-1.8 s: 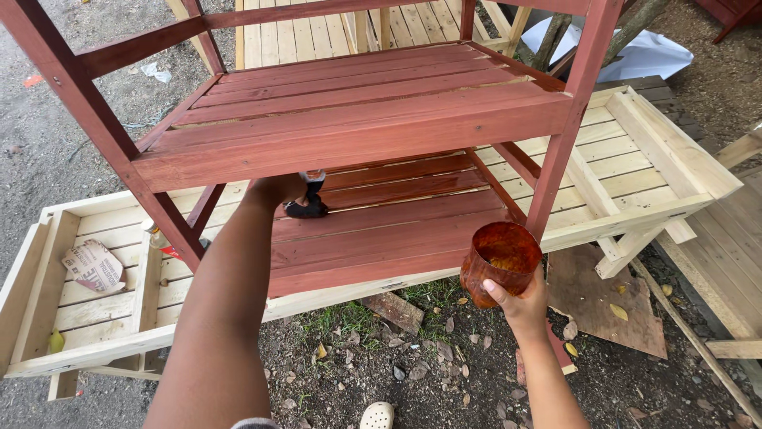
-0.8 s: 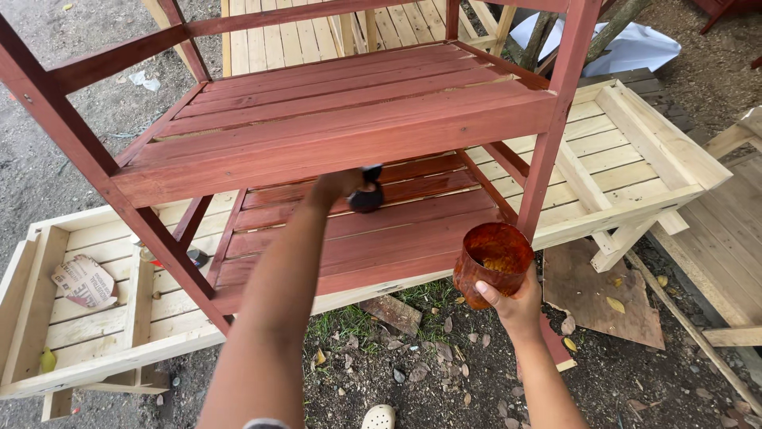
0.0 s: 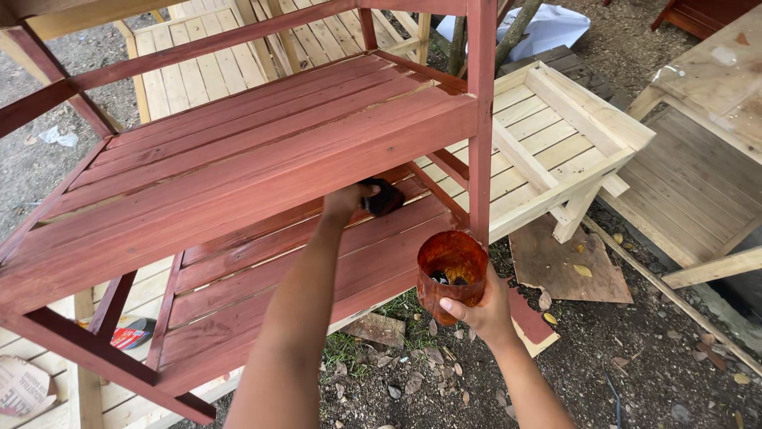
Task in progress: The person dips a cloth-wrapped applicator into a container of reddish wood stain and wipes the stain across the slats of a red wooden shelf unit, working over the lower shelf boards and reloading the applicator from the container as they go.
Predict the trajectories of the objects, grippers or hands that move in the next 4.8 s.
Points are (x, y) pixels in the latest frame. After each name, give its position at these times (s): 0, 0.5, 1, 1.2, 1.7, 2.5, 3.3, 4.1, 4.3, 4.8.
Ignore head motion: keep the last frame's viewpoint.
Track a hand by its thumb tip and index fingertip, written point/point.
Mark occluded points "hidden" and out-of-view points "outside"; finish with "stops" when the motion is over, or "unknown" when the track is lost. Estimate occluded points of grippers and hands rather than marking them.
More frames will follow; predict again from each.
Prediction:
cut plastic bottle stain container: (451, 275) (453, 275) (450, 276) (449, 279) (448, 278) (450, 277) (455, 265) (364, 313) stops
cloth-wrapped stain applicator: (380, 197) (377, 198) (340, 204) (406, 182) (387, 190) (403, 180) (217, 245) (322, 201) (317, 214) (270, 222)
left hand: (378, 190)/(367, 183) (375, 197)/(368, 177) (340, 195)/(329, 201) (393, 164)/(383, 166) (380, 177)/(369, 175) (378, 154)/(372, 161) (200, 229)/(196, 229) (315, 210)/(312, 214) (316, 225)/(305, 228) (266, 229)/(262, 231)
right hand: (445, 300)/(459, 247) (445, 299)/(459, 249) (444, 304)/(456, 249) (442, 307)/(454, 256) (443, 305)/(454, 250) (443, 301)/(456, 248) (448, 286)/(461, 244) (351, 343)/(369, 292) stops

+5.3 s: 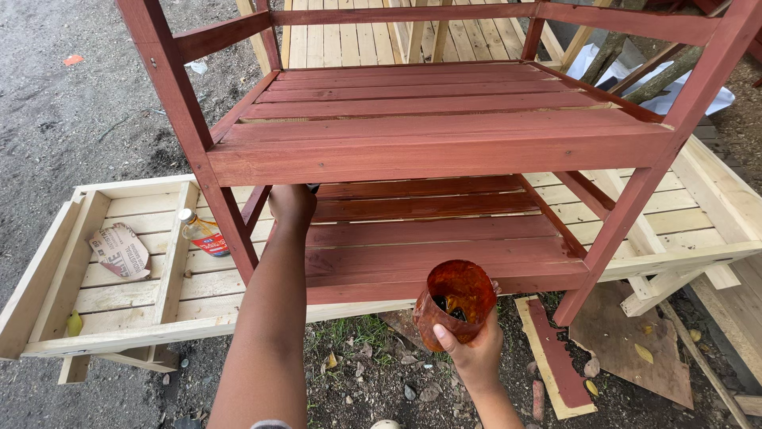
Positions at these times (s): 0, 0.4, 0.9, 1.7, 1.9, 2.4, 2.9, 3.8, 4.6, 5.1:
cut plastic bottle stain container: (455, 304) (455, 304) (459, 302) (459, 308) (458, 307) (455, 304) (455, 310) (453, 306) (452, 305) (521, 297)
cloth-wrapped stain applicator: (311, 191) (430, 187) (341, 190) (425, 199) (374, 204) (308, 196) (320, 198) (409, 203) (324, 195) hidden
left hand: (309, 194)/(305, 189) (428, 189)/(424, 180) (333, 192)/(332, 191) (429, 204)/(421, 181) (371, 201)/(364, 187) (310, 198)/(298, 191) (316, 183)/(314, 170) (419, 198)/(400, 183) (309, 200)/(306, 188) (343, 151)/(330, 146)
right hand: (439, 327)/(466, 290) (439, 326)/(466, 288) (442, 323)/(471, 287) (447, 331)/(470, 291) (445, 327)/(469, 289) (442, 326)/(465, 286) (443, 337)/(463, 293) (436, 331)/(462, 291) (439, 328)/(462, 287) (503, 320)/(529, 285)

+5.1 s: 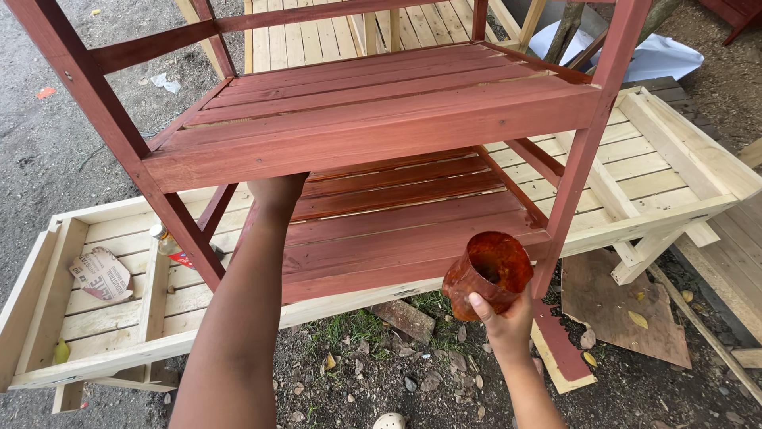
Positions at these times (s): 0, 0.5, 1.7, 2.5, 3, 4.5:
cut plastic bottle stain container: (489, 274) (483, 284) (491, 283) (483, 275) (493, 280) (476, 287)
cloth-wrapped stain applicator: hidden hidden hidden (408, 177) (446, 229) (526, 322)
left hand: (305, 150)/(291, 147) (295, 153)/(289, 145) (307, 175)/(302, 160) (417, 170)/(404, 170) (465, 236)/(448, 223) (533, 338)/(525, 316)
right hand: (472, 299)/(498, 262) (468, 303)/(498, 267) (482, 298)/(502, 270) (475, 292)/(494, 259) (479, 312)/(507, 252) (470, 345)/(485, 305)

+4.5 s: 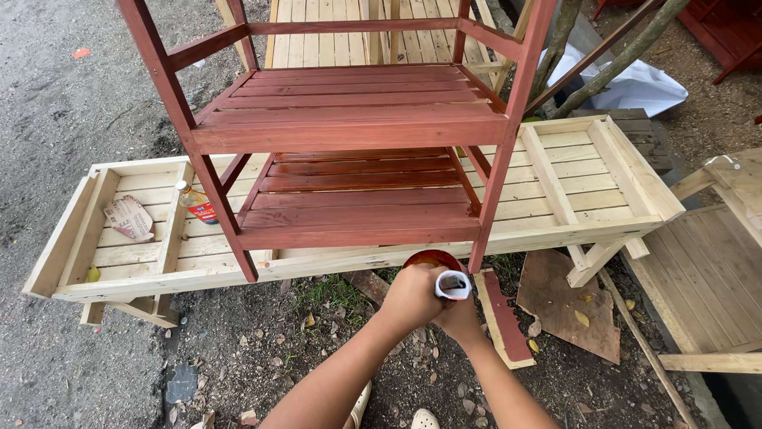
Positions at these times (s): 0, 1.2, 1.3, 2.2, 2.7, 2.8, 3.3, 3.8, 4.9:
cut plastic bottle stain container: (431, 265) (401, 261) (401, 258) (405, 258) (406, 258) (407, 258) (410, 258) (411, 261) (434, 273)
cloth-wrapped stain applicator: (451, 286) (262, 192) (276, 192) (271, 193) (361, 191) (333, 189) (317, 190) (397, 186) (454, 208)
left hand: (454, 298)/(451, 282) (268, 195)/(262, 190) (268, 197)/(267, 182) (272, 190)/(264, 184) (346, 203)/(346, 196) (319, 198)/(319, 191) (306, 197)/(306, 189) (400, 203)/(387, 189) (452, 197)/(439, 191)
right hand: (419, 308)/(435, 280) (383, 281)/(408, 251) (383, 279)/(409, 249) (388, 277)/(410, 249) (389, 279)/(409, 253) (389, 279)/(412, 252) (392, 278)/(414, 250) (394, 281)/(408, 259) (412, 291)/(431, 266)

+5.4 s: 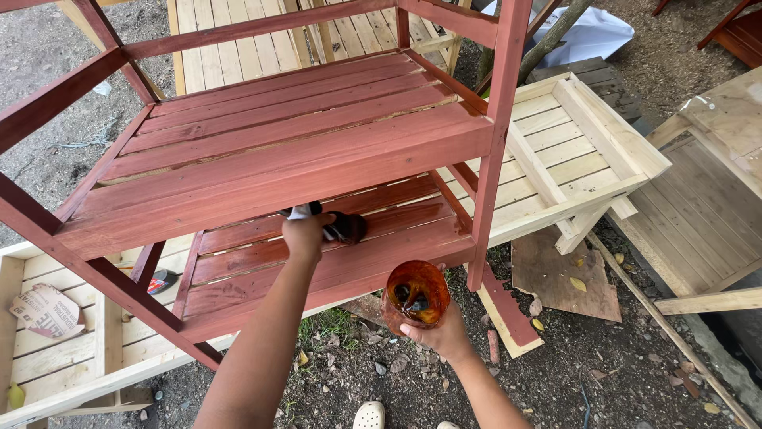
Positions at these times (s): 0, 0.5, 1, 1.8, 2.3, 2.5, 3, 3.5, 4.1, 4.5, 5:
cut plastic bottle stain container: (414, 298) (417, 298) (415, 300) (415, 294) (416, 299) (419, 296) (422, 285) (419, 286) (420, 279) (417, 279) (415, 283)
cloth-wrapped stain applicator: (327, 222) (417, 205) (432, 199) (346, 218) (438, 199) (422, 203) (296, 229) (324, 222) (252, 236) (260, 228) (258, 234)
left hand: (334, 215)/(321, 213) (415, 197)/(404, 184) (435, 203)/(420, 183) (343, 212)/(339, 202) (442, 194)/(440, 164) (422, 201)/(420, 169) (293, 233)/(285, 216) (328, 221)/(311, 205) (254, 249)/(240, 227) (268, 211)/(248, 210) (277, 247)/(258, 227)
right hand: (402, 328)/(412, 287) (401, 329)/(414, 287) (401, 329)/(413, 288) (402, 324)/(414, 284) (401, 327)/(414, 287) (406, 325)/(420, 283) (410, 310)/(427, 272) (408, 309)/(427, 270) stops

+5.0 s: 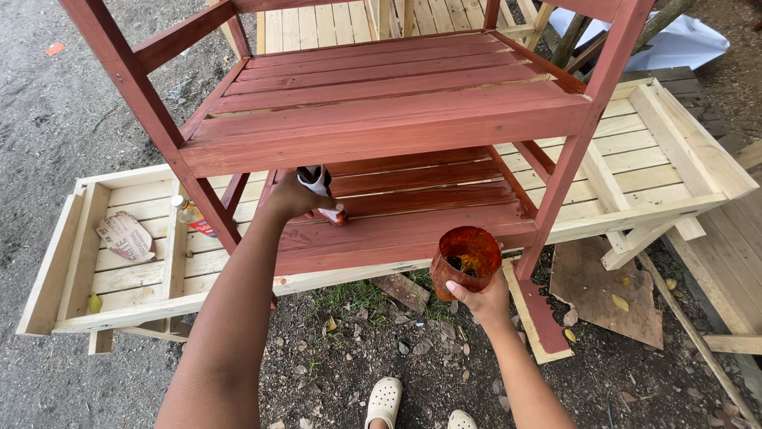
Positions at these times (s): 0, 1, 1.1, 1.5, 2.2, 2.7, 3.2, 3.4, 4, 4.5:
cloth-wrapped stain applicator: (321, 194) (289, 188) (297, 190) (283, 188) (284, 192) (334, 191) (283, 187) (321, 186) (274, 188) (448, 169)
left hand: (337, 208)/(321, 188) (287, 184)/(280, 188) (297, 188)/(287, 188) (279, 188)/(274, 194) (289, 185)/(283, 190) (332, 170)/(328, 182) (279, 184)/(276, 191) (317, 182)/(314, 187) (275, 199)/(266, 196) (449, 179)/(440, 172)

